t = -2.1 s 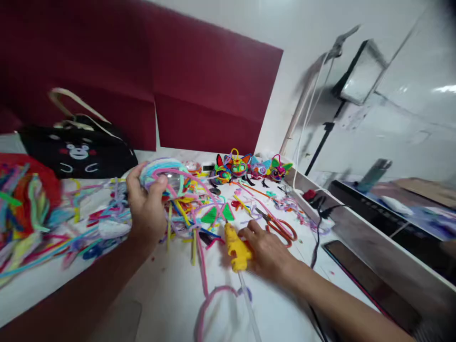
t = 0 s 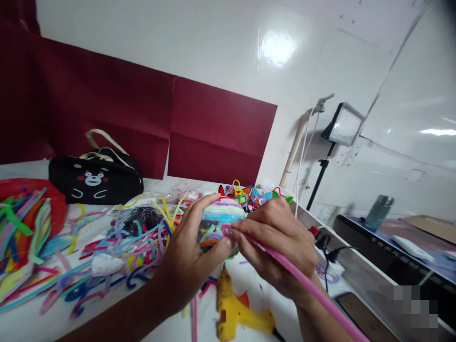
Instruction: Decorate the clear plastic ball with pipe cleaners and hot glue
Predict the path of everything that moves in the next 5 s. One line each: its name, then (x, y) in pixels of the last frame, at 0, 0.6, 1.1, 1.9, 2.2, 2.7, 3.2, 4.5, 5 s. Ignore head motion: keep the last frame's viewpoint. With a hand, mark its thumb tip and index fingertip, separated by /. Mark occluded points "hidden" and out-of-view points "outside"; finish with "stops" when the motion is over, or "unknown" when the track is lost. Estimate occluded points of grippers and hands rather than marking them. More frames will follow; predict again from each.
clear plastic ball wrapped in pipe cleaners: (222, 224) (223, 226) (222, 227) (226, 228) (227, 230) (226, 236) (225, 238) (217, 222) (216, 222)
long pink pipe cleaner: (292, 270) (290, 278) (291, 280) (295, 283) (296, 284) (291, 287) (296, 291) (305, 231) (274, 214)
left hand: (226, 232)/(217, 197) (226, 234)/(218, 197) (227, 234)/(220, 197) (229, 231)/(223, 197) (231, 232)/(224, 199) (234, 229)/(226, 202) (230, 223)/(227, 204) (212, 208)/(212, 194) (210, 206)/(208, 195)
right hand: (235, 231)/(231, 232) (239, 237)/(233, 234) (242, 234)/(234, 232) (245, 238)/(236, 234) (248, 239)/(236, 236) (244, 241)/(236, 237) (242, 241)/(237, 239) (238, 216)/(242, 222) (236, 213)/(239, 213)

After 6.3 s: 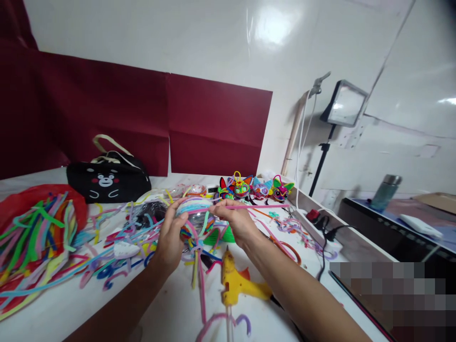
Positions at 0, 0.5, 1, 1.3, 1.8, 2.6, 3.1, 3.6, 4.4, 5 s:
long pink pipe cleaner: (242, 206) (241, 207) (240, 207) (232, 206) (230, 204) (231, 206) (233, 206) (231, 206) stops
left hand: (187, 211)/(184, 197) (185, 212)/(182, 198) (184, 214)/(184, 199) (185, 214)/(183, 200) (186, 213)/(185, 201) (188, 214)/(187, 203) (188, 215)/(188, 202) (190, 216)/(190, 203) stops
right hand: (210, 209)/(215, 212) (209, 211)/(215, 213) (208, 212)/(215, 213) (207, 212)/(216, 206) (207, 213)/(210, 202) (207, 214)/(210, 204) (207, 214)/(211, 207) stops

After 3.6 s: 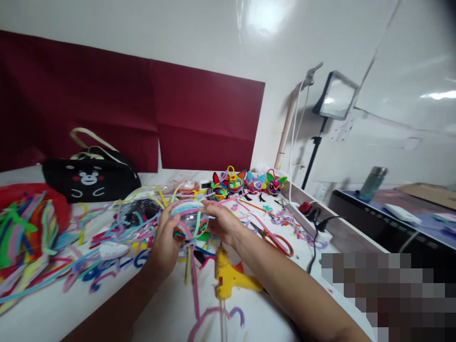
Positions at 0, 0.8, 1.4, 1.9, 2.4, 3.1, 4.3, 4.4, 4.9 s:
clear plastic ball wrapped in pipe cleaners: (189, 220) (190, 221) (190, 221) (187, 223) (191, 224) (197, 218) (206, 209) (206, 209) (202, 212)
left hand: (180, 213)/(181, 200) (181, 215)/(180, 199) (184, 214)/(182, 201) (184, 214)/(180, 202) (187, 213)/(184, 203) (184, 212)/(187, 196) (171, 212)/(173, 201) (177, 215)/(179, 204) (196, 224)/(196, 213)
right hand: (201, 202)/(198, 204) (200, 212)/(200, 204) (199, 211)/(200, 205) (194, 213)/(196, 207) (195, 215)/(196, 209) (203, 208)/(201, 205) (215, 199)/(212, 197) (214, 199)/(212, 197) (212, 201)/(207, 198)

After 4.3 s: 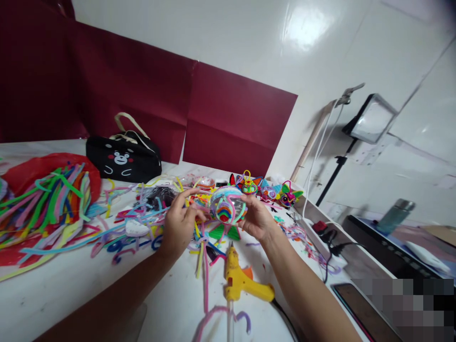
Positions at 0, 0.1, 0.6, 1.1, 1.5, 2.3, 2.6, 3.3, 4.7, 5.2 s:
clear plastic ball wrapped in pipe cleaners: (227, 206) (227, 206) (226, 209) (225, 209) (225, 209) (243, 196) (246, 193) (246, 193) (242, 193) (239, 196)
long pink pipe cleaner: (248, 197) (249, 197) (249, 199) (251, 200) (252, 200) (273, 195) (277, 193) (277, 193) (272, 192) (263, 191)
left hand: (197, 203)/(200, 192) (202, 206)/(205, 197) (219, 219)/(223, 208) (219, 219)/(223, 213) (218, 219)/(223, 213) (235, 201)/(243, 196) (236, 200)/(244, 195) (238, 196)/(244, 193) (246, 204)/(235, 172) (241, 203)/(237, 174)
right hand: (238, 198)/(235, 196) (237, 198)/(234, 196) (235, 200)/(230, 196) (235, 201)/(232, 197) (233, 200)/(230, 197) (251, 186)/(248, 185) (255, 186)/(252, 182) (253, 185)/(250, 182) (252, 186)/(249, 183) (248, 187)/(243, 184)

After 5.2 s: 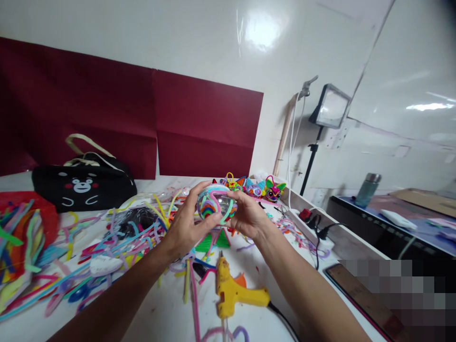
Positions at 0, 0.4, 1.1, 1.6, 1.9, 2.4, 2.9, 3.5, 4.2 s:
clear plastic ball wrapped in pipe cleaners: (216, 205) (216, 207) (216, 208) (215, 208) (212, 208) (210, 207) (209, 205) stops
long pink pipe cleaner: (240, 195) (237, 197) (238, 197) (240, 198) (247, 198) (248, 199) (254, 198) (249, 196) (243, 189)
left hand: (218, 212)/(210, 182) (202, 198)/(210, 183) (216, 212)/(217, 193) (211, 205)/(214, 196) (210, 198)/(204, 184) (214, 201)/(207, 185) (212, 201)/(205, 183) (209, 199)/(203, 181) (205, 195)/(202, 182)
right hand: (224, 193)/(220, 192) (223, 194)/(219, 193) (223, 195)/(220, 193) (222, 197)/(219, 195) (219, 200)/(220, 193) (218, 204)/(220, 190) (220, 204)/(222, 187) (212, 219)/(216, 180) (201, 225)/(209, 180)

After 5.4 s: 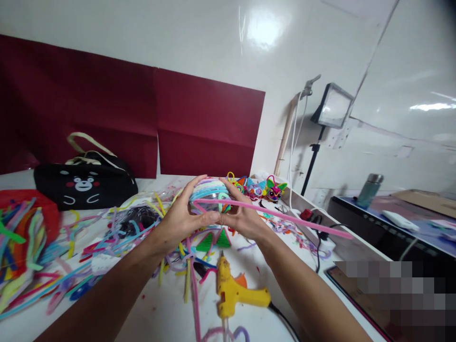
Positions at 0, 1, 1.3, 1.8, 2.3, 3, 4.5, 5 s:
clear plastic ball wrapped in pipe cleaners: (210, 200) (212, 196) (212, 197) (212, 198) (212, 198) (217, 194) (211, 196) (208, 196)
long pink pipe cleaner: (264, 210) (268, 255) (267, 261) (265, 267) (267, 257) (284, 212) (265, 230) (259, 221)
left hand: (220, 210)/(207, 177) (218, 220)/(206, 165) (218, 218)/(207, 165) (219, 216)/(210, 167) (218, 213)/(210, 168) (221, 221)/(207, 170) (211, 196)/(198, 170) unknown
right hand: (208, 219)/(217, 177) (214, 238)/(227, 165) (214, 243)/(228, 165) (214, 244)/(228, 165) (211, 242)/(225, 167) (223, 226)/(227, 167) (212, 221)/(220, 173) (210, 219)/(218, 173)

